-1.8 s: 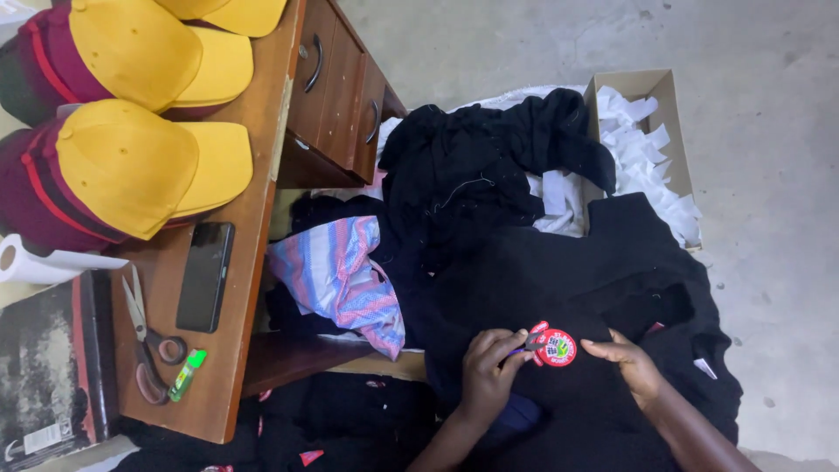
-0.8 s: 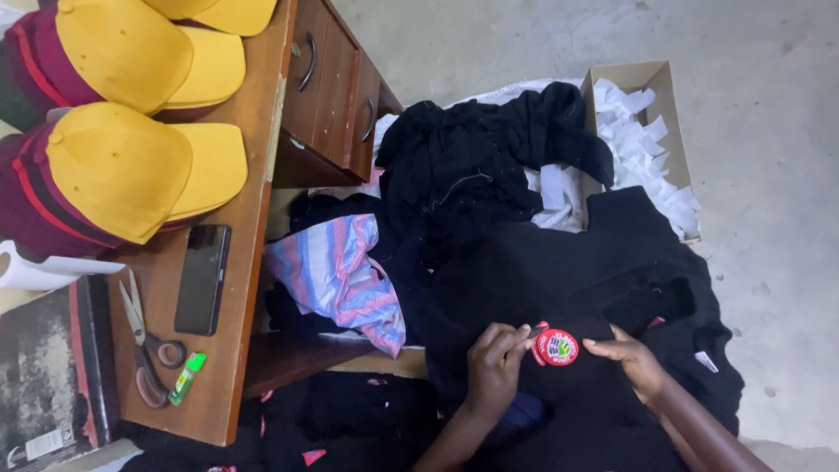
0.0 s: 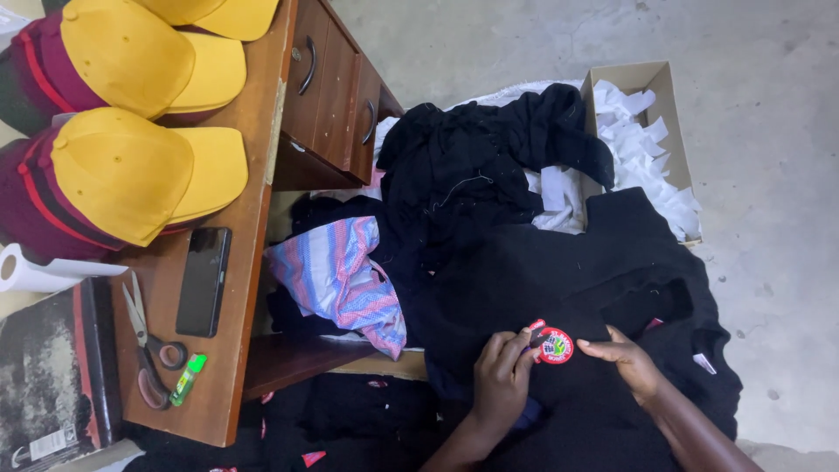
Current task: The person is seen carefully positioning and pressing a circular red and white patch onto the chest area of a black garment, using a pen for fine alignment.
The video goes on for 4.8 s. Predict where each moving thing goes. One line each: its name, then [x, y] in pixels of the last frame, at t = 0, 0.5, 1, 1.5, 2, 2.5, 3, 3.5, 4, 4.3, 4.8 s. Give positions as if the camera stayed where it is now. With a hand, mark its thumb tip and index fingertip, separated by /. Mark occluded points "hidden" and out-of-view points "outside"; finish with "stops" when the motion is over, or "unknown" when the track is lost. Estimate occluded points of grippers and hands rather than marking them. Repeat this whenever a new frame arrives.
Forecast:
small purple thread snips: [534, 344] [541, 348] [531, 337] [529, 337] [521, 333] [520, 327] [527, 322] [528, 341] [544, 354] stops
left hand: [533, 347]/[529, 331] [540, 352]/[535, 331] [530, 347]/[524, 330] [526, 340]/[527, 329] [526, 340]/[531, 323] [522, 333]/[529, 324] [531, 328]/[537, 320] [534, 342]/[534, 324] [546, 362]/[541, 340] [544, 363]/[541, 343] [546, 360]/[547, 344]
right hand: [588, 350]/[580, 336] [592, 349]/[578, 339] [581, 342]/[578, 327] [586, 349]/[580, 335] [584, 339]/[584, 326] [580, 339]/[574, 327] [574, 342]/[560, 328] [576, 335]/[566, 327] [578, 327]/[566, 320] stops

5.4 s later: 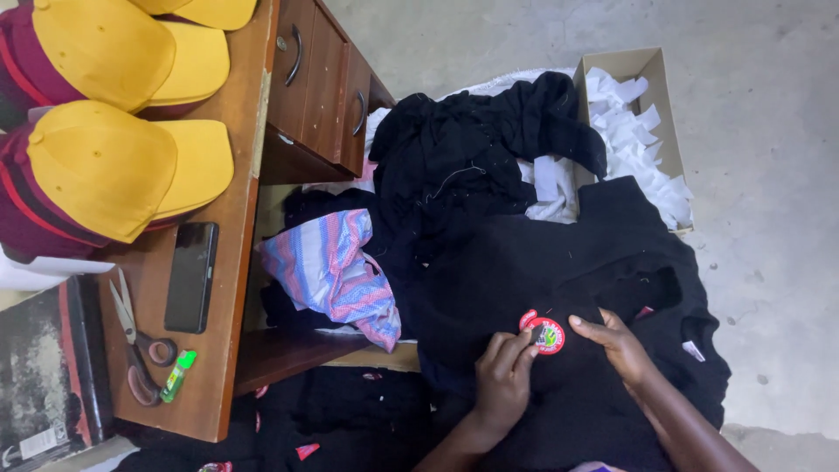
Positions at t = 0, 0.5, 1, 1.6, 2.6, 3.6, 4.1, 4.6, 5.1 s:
small purple thread snips: [534, 337] [535, 344] [536, 344] [538, 341] [535, 342] [508, 334] [511, 334] stops
left hand: [532, 347]/[534, 334] [533, 355]/[532, 338] [535, 356]/[534, 341] [540, 353]/[538, 337] [536, 349]/[534, 333] [514, 342]/[524, 329] stops
right hand: [569, 319]/[560, 313] [569, 318]/[559, 312] [570, 317]/[560, 310] [570, 317]/[561, 311] [576, 320]/[573, 308] [564, 333]/[556, 319] stops

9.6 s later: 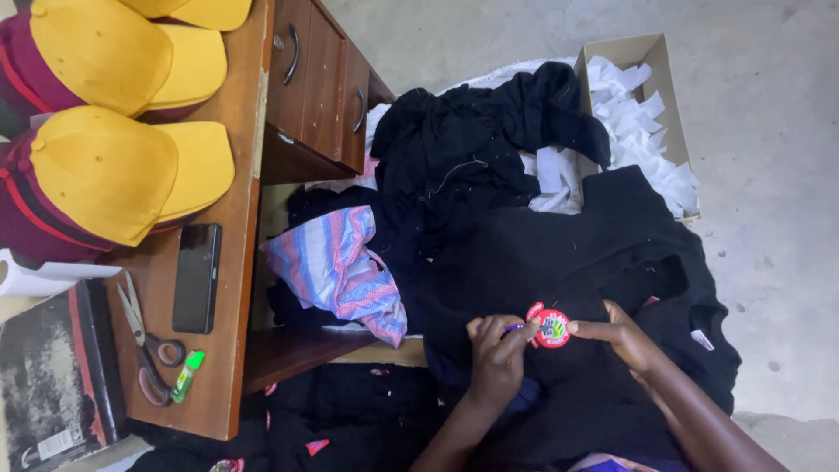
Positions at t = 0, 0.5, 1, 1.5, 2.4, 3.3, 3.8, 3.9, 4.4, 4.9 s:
small purple thread snips: [523, 326] [538, 334] [529, 322] stops
left hand: [527, 329]/[541, 326] [541, 341]/[543, 319] [527, 326]/[524, 298] [490, 287]/[477, 259] [525, 330]/[525, 297] [529, 335]/[538, 317] [527, 335]/[539, 316] [528, 335]/[539, 317] [530, 336]/[542, 319] [527, 328]/[538, 318]
right hand: [567, 328]/[558, 316] [573, 311]/[565, 311] [571, 312]/[562, 305] [589, 309]/[587, 297] [565, 323]/[550, 306] [563, 320]/[551, 309] stops

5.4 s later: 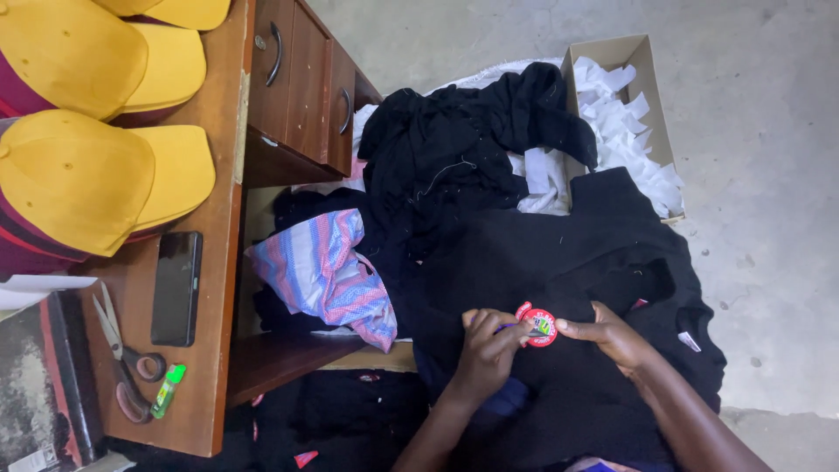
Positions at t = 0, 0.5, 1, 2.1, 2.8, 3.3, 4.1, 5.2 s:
small purple thread snips: [519, 329] [513, 340] [511, 339] [520, 361] [525, 356] [519, 351] [520, 345] hidden
left hand: [522, 332]/[532, 324] [510, 346]/[516, 326] [512, 340]/[520, 331] [528, 367]/[519, 343] [528, 365]/[518, 339] [524, 360]/[523, 338] [523, 358]/[519, 338] [493, 305]/[501, 274]
right hand: [555, 325]/[542, 313] [561, 325]/[547, 309] [561, 325]/[549, 311] [574, 339]/[553, 317] [567, 335]/[552, 308] [566, 333]/[552, 308] [568, 335]/[554, 314] [580, 351]/[559, 314]

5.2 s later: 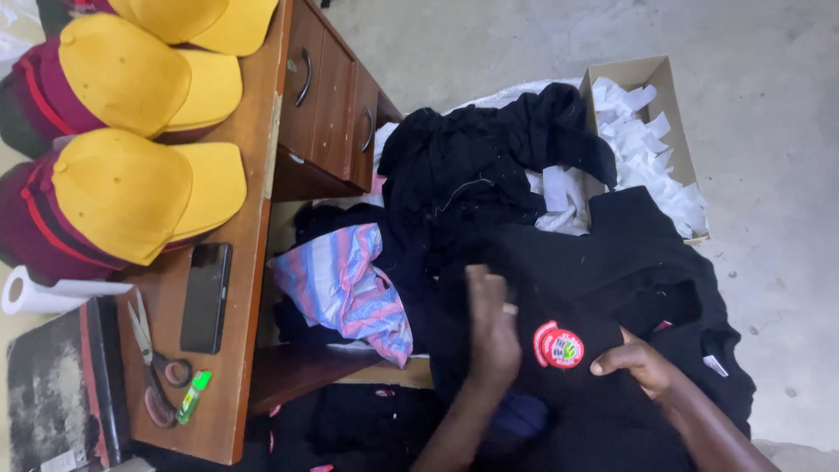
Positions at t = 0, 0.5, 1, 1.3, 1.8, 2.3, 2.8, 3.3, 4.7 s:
black sweater with round red patch: [586, 338] [581, 341] [584, 334] [585, 332] [588, 333] [590, 335] [588, 332] [585, 329] [561, 270]
small purple thread snips: hidden [491, 323] [491, 325] [523, 356] [511, 356] [511, 357] [510, 353] [508, 353] hidden
left hand: [511, 321]/[519, 291] [496, 316]/[491, 294] [502, 320]/[506, 310] [526, 364]/[520, 329] [520, 364]/[517, 336] [521, 365]/[520, 338] [518, 357]/[517, 337] [515, 358]/[511, 335] [457, 248]/[453, 248]
right hand: [597, 372]/[576, 334] [592, 371]/[573, 330] [597, 363]/[578, 333] [594, 341]/[589, 332] [600, 338]/[601, 332] [608, 350]/[598, 339] [603, 342]/[598, 336] [600, 345]/[605, 331] [515, 292]/[509, 274]

